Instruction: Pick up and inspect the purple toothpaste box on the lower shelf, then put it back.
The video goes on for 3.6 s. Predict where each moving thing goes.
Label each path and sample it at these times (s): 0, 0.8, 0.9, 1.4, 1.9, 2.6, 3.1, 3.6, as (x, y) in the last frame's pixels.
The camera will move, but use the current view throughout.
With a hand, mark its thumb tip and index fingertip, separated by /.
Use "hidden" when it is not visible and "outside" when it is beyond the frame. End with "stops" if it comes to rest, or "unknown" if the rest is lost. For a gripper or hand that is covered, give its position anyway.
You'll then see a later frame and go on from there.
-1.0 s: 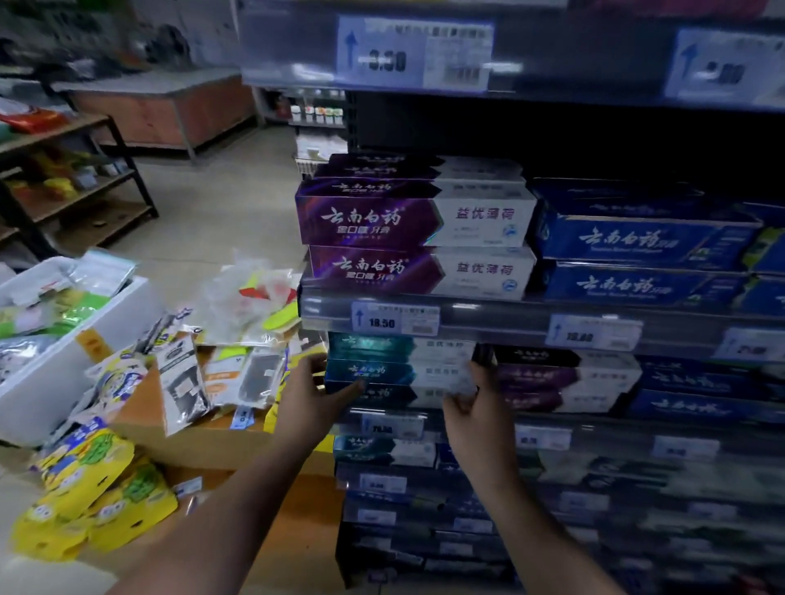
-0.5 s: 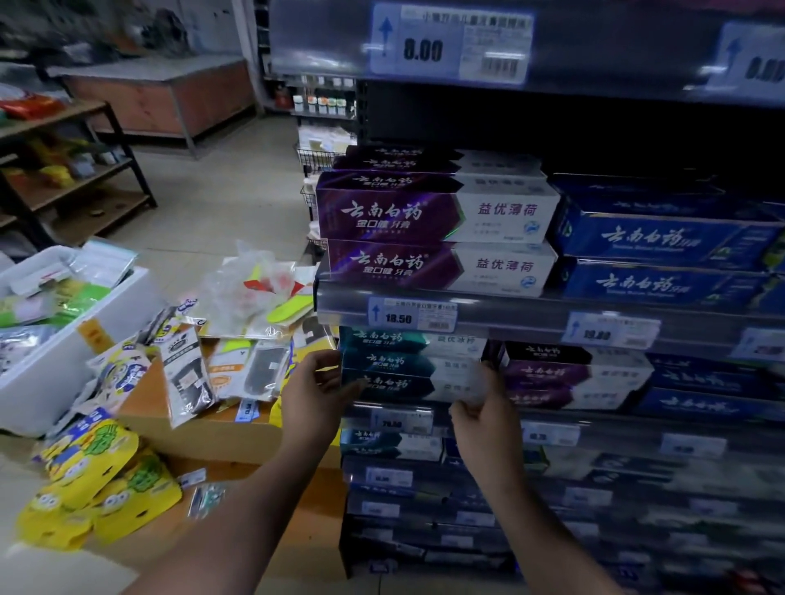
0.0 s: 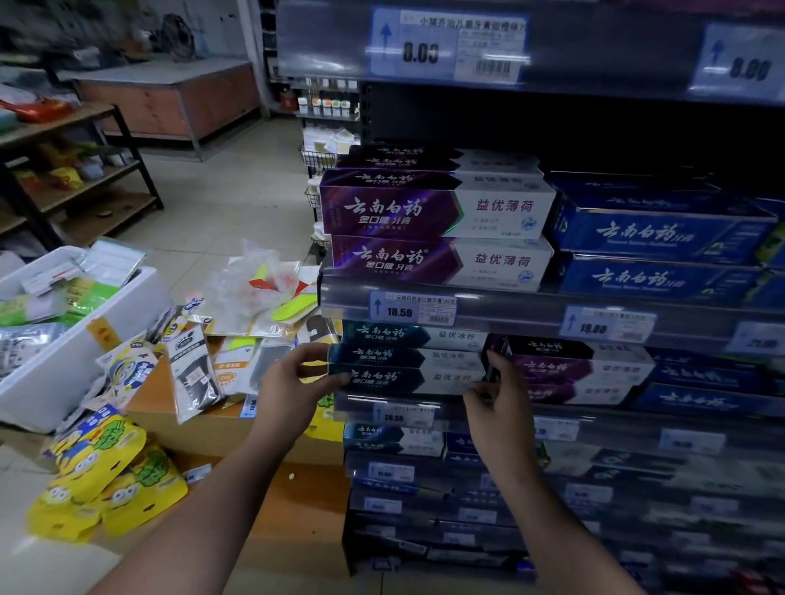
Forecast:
teal and white toothpaste box: (408, 371) (420, 385) (425, 379) (420, 383) (365, 400) (415, 386) (413, 373) (417, 373)
left hand: (348, 375)/(338, 354) (344, 369)/(341, 347) (344, 361)/(340, 347) (336, 345)/(339, 364) (308, 374)/(324, 373) (364, 388)/(316, 354) (350, 380)/(343, 361) (354, 380)/(349, 358)
right hand: (467, 383)/(485, 349) (506, 380)/(507, 373) (522, 377)/(511, 377) (517, 382)/(508, 388) (418, 423)/(413, 383) (489, 378)/(487, 374) (480, 397)/(489, 370) (478, 411)/(488, 380)

